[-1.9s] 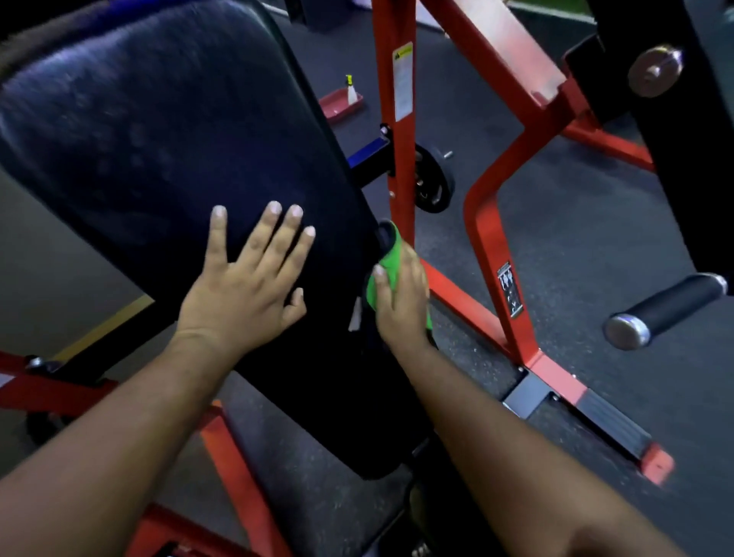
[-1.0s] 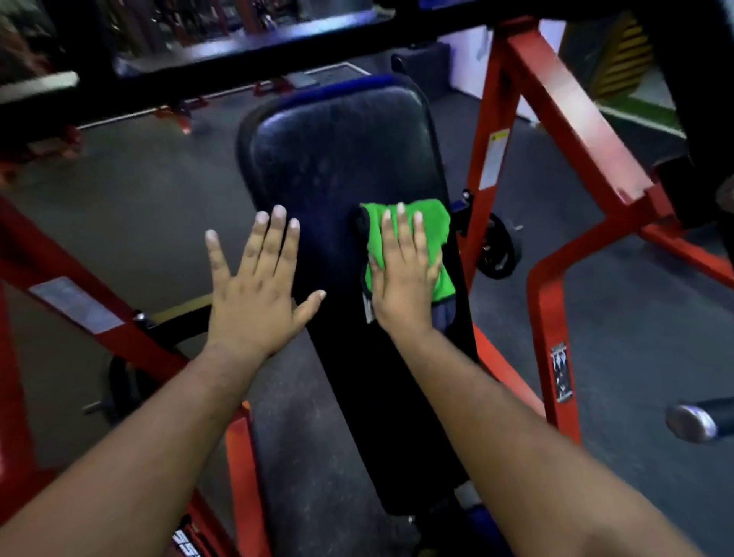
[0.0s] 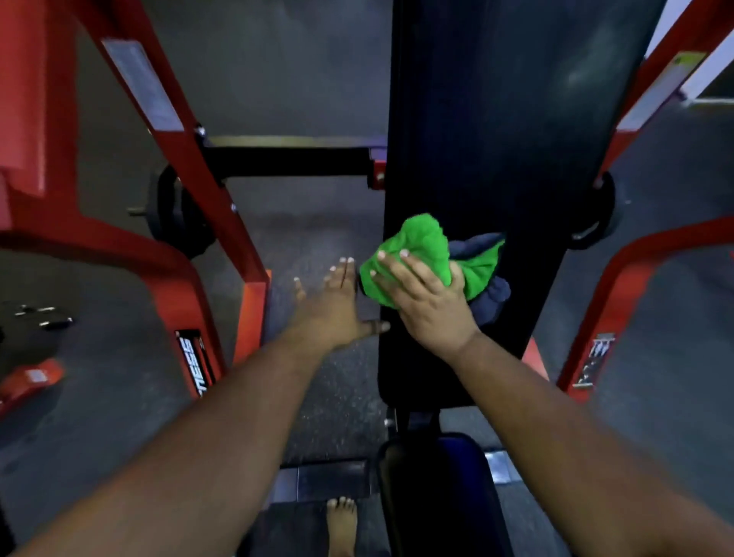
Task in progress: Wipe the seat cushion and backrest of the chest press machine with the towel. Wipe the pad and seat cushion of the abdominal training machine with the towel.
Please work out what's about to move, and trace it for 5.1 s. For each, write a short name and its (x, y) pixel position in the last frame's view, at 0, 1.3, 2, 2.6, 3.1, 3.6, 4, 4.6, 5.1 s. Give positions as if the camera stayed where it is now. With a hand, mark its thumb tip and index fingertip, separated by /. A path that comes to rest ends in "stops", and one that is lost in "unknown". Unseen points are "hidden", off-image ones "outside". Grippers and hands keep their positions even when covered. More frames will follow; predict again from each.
green and dark blue towel: (434, 266) outside outside outside outside outside outside outside outside
left hand: (389, 323)/(348, 256) outside outside outside outside outside outside outside outside
right hand: (401, 295)/(378, 269) outside outside outside outside outside outside outside outside

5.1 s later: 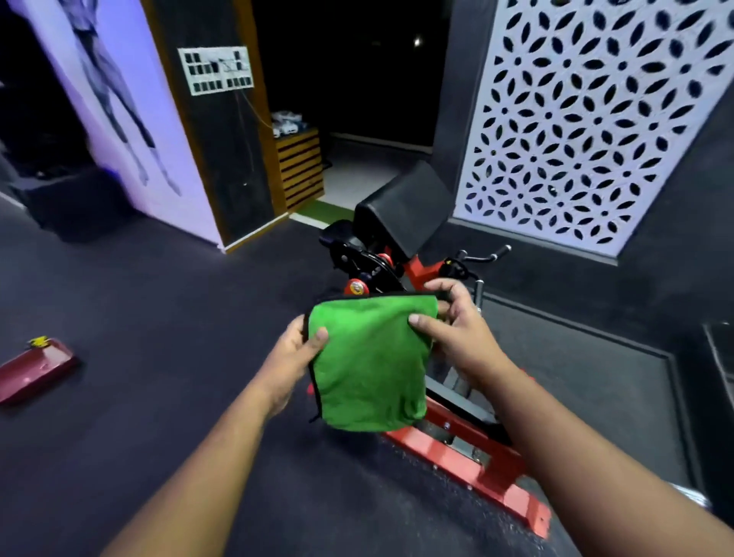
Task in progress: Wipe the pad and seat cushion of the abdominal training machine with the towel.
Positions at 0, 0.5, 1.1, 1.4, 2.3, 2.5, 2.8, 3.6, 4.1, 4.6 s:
green and dark blue towel: (370, 362) (412, 358) (328, 289) (289, 253) (352, 182) (382, 176) (369, 189) (397, 219) (402, 228) (406, 243)
left hand: (332, 327)/(330, 324) (389, 328)/(396, 330) (304, 293)/(292, 261) (264, 244)/(259, 238) (319, 178)/(321, 178) (348, 181)/(351, 183) (369, 186)/(372, 185) (390, 189)/(394, 183) stops
right hand: (411, 323)/(424, 295) (437, 356)/(434, 342) (348, 284)/(357, 261) (316, 246)/(324, 241) (357, 175)/(362, 172) (372, 182)/(379, 175) (367, 183)/(383, 186) (395, 212)/(407, 216) (399, 217)/(410, 229) (410, 229)/(421, 243)

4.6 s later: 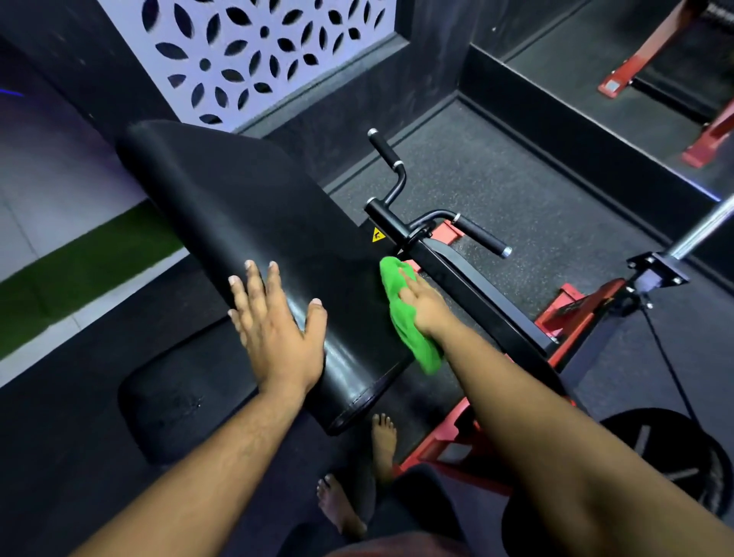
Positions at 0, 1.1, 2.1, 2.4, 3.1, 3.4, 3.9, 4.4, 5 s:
green and dark blue towel: (409, 312) (306, 275) (356, 283) (338, 246) (275, 229) (221, 176) (238, 171) (271, 188) (213, 176)
left hand: (312, 302)/(269, 265) (249, 265)/(214, 243) (290, 254)/(246, 224) (288, 251)/(238, 219) (194, 182)/(158, 171) (188, 171)/(154, 163) (214, 162)/(172, 151) (219, 161)/(179, 148) (203, 158)/(149, 146)
right hand: (396, 290)/(401, 276) (286, 272)/(276, 231) (342, 276)/(336, 244) (318, 222)/(319, 203) (265, 226)/(247, 193) (196, 161)/(177, 135) (215, 160)/(202, 131) (269, 191)/(248, 162) (186, 161)/(175, 127)

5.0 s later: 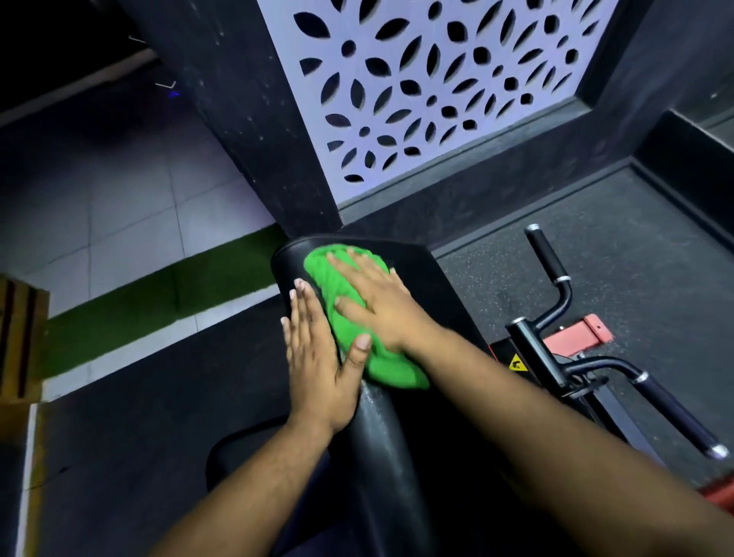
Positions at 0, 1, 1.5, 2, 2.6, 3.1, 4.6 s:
green and dark blue towel: (360, 315) (485, 382) (439, 328) (466, 381) (456, 503) outside (366, 449)
left hand: (364, 333)/(305, 286) (370, 337)/(351, 294) (370, 339)/(351, 294) (367, 340)/(349, 298) (366, 345)/(352, 297) (372, 346)/(351, 295) (267, 325)/(324, 319)
right hand: (337, 297)/(334, 251) (468, 361)/(474, 338) (423, 310)/(429, 287) (450, 362)/(456, 344) (427, 455)/(443, 419) (379, 546)/(451, 494) (371, 407)/(419, 443)

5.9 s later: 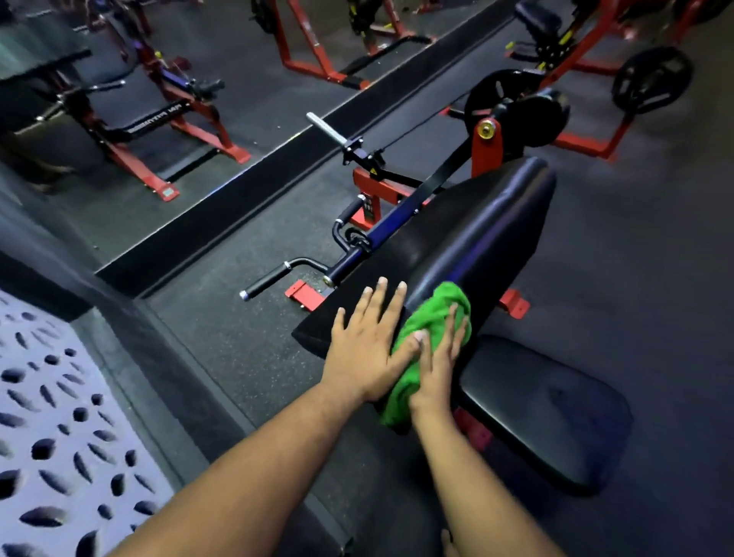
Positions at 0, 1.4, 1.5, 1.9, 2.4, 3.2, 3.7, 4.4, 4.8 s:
green and dark blue towel: (427, 345) (436, 338) (446, 320) (436, 336) (491, 263) (518, 275) (526, 193) (533, 219) (531, 250)
left hand: (417, 335)/(400, 283) (433, 352)/(418, 294) (435, 350)/(415, 289) (432, 343)/(412, 287) (511, 254)/(483, 216) (537, 239)/(514, 199) (537, 233)/(503, 193) (536, 234)/(509, 198) (536, 234)/(511, 197)
right hand: (420, 325)/(445, 304) (446, 315)/(456, 291) (456, 279)/(470, 259) (434, 305)/(454, 283) (482, 233)/(498, 213) (532, 243)/(531, 248) (519, 160)/(517, 151) (524, 211)/(539, 200) (542, 221)/(537, 226)

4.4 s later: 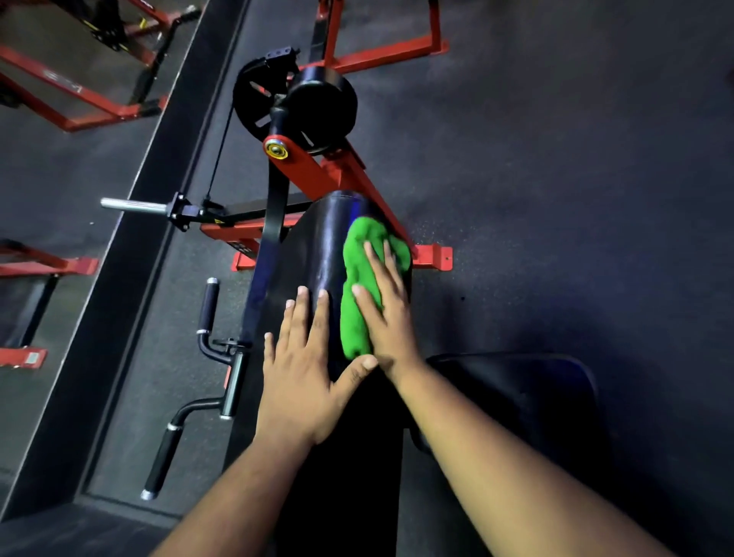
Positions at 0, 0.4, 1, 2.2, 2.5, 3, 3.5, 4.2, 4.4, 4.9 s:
green and dark blue towel: (369, 283) (400, 281) (358, 315) outside outside outside outside (565, 421) (555, 409) (525, 397)
left hand: (370, 356)/(321, 291) (371, 353)/(321, 289) (315, 360)/(271, 301) outside outside outside outside (577, 452)/(531, 458) (549, 456)/(512, 464) (543, 446)/(497, 449)
right hand: (352, 285)/(364, 248) (390, 248)/(391, 242) (343, 302)/(353, 257) outside outside outside outside (556, 414)/(523, 359) (561, 458)/(512, 420) (519, 429)/(486, 416)

